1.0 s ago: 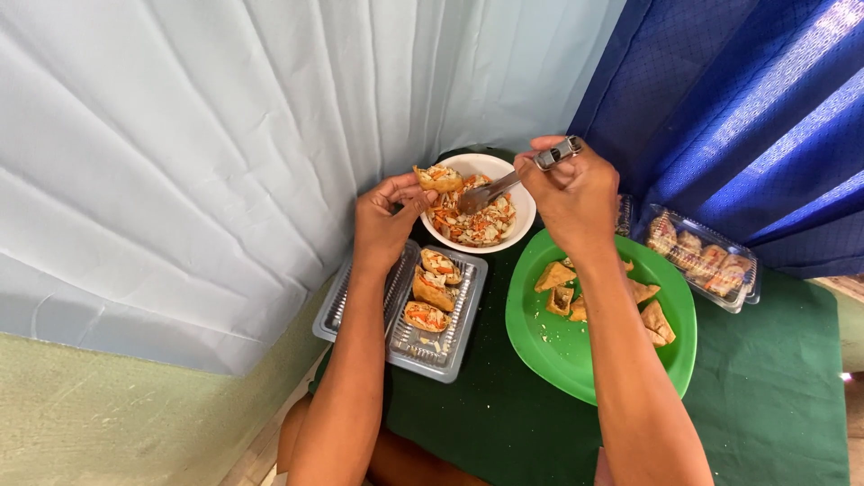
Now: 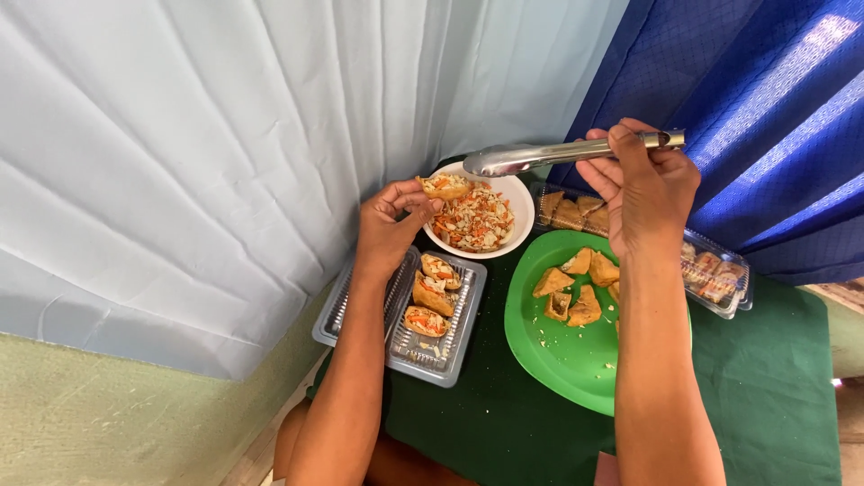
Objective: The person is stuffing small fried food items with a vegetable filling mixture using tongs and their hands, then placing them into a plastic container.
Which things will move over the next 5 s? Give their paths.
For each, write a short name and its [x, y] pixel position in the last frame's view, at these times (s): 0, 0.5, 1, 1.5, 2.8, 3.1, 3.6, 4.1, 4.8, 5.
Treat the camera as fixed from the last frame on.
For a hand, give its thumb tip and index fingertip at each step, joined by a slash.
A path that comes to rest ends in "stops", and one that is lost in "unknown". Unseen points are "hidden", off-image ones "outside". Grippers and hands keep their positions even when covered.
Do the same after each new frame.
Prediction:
metal tongs: [570, 151] [529, 166] [515, 167] [549, 159] [510, 190] [561, 168] [556, 172] [575, 155] [533, 175] [526, 180]
stuffed fried tofu piece: [445, 188] [447, 196] [437, 194] [437, 192] [418, 178] [430, 185] [446, 198] [434, 185] stops
left hand: [443, 204]/[429, 189] [444, 207]/[431, 191] [441, 200]/[429, 189] [445, 203]/[428, 199] [422, 190]/[409, 185] [434, 201]/[421, 190] [446, 217]/[439, 200] [438, 200]/[427, 197] [442, 198]/[426, 203] [441, 197]/[424, 203]
right hand: [623, 130]/[626, 126] [574, 142]/[575, 141] [559, 145]/[562, 145] [602, 136]/[602, 140] [519, 182]/[527, 160] [583, 166]/[593, 138] [577, 176]/[586, 140] [617, 133]/[624, 126] [539, 171]/[548, 153] [531, 175]/[540, 157]

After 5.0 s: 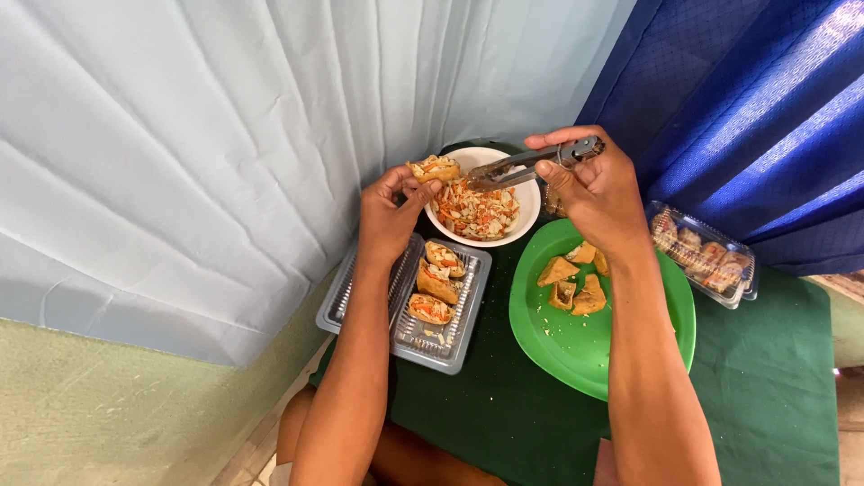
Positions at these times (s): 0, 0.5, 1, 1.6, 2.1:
metal tongs: [532, 165] [544, 158] [565, 141] [550, 143] [531, 157]
right hand: [537, 159]/[547, 141] [555, 152]/[565, 137] [626, 122]/[619, 121] [611, 117]/[607, 112] [579, 133]/[578, 139]

